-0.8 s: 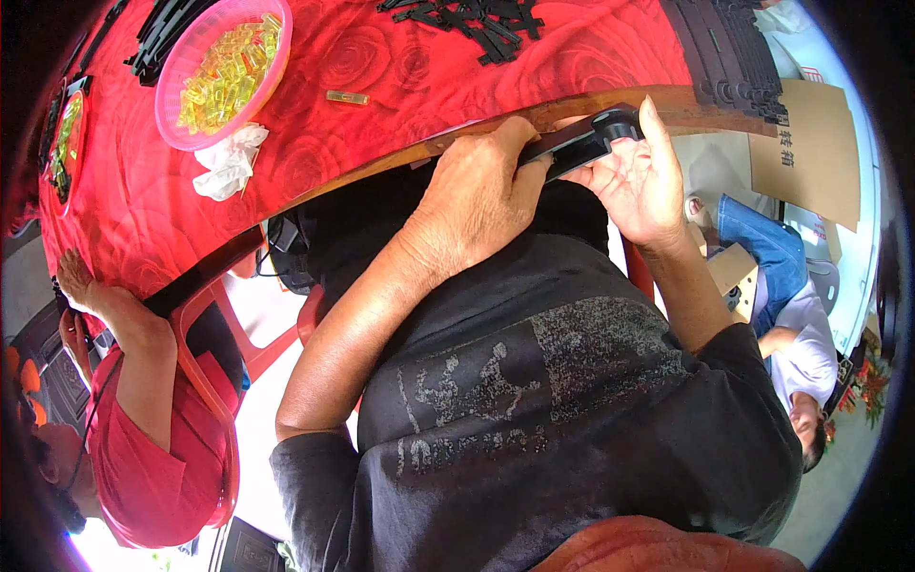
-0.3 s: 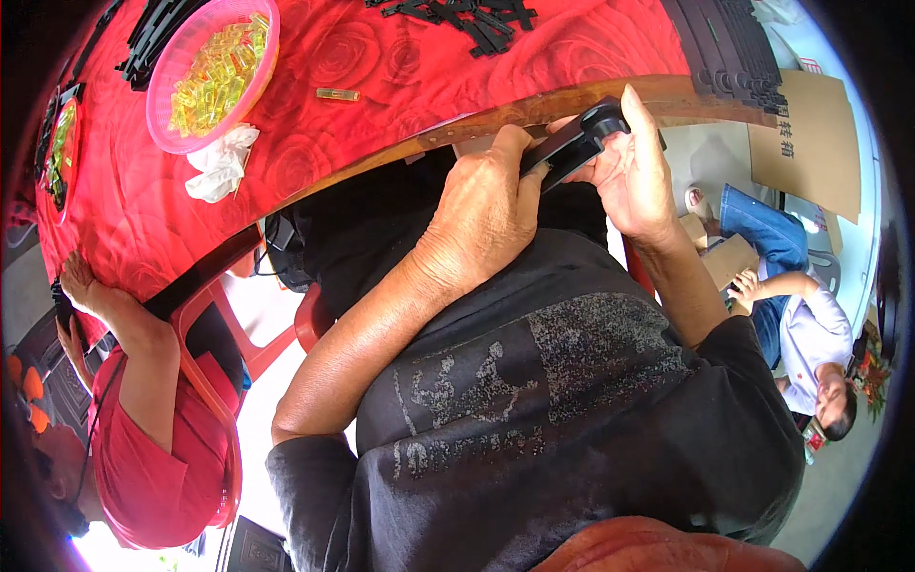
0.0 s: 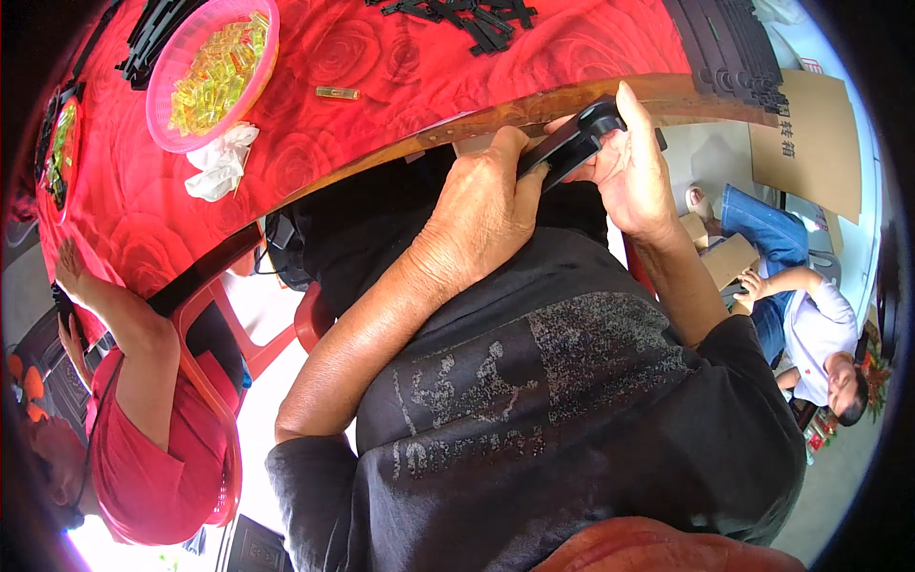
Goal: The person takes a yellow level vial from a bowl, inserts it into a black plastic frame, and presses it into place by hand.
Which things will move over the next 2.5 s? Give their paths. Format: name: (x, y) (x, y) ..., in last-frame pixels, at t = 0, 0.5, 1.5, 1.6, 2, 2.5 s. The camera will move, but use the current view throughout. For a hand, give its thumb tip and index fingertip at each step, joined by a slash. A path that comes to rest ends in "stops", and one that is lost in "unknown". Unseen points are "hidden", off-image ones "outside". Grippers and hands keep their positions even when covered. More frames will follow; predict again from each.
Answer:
left hand: (532, 171)/(523, 155) (535, 173)/(534, 140) (512, 203)/(514, 173) (515, 202)/(515, 173) (520, 189)/(523, 158) (526, 186)/(543, 149)
right hand: (632, 93)/(565, 116) (630, 92)/(562, 116) (662, 77)/(588, 93) (666, 76)/(594, 92) (672, 75)/(601, 85) (662, 72)/(591, 88)

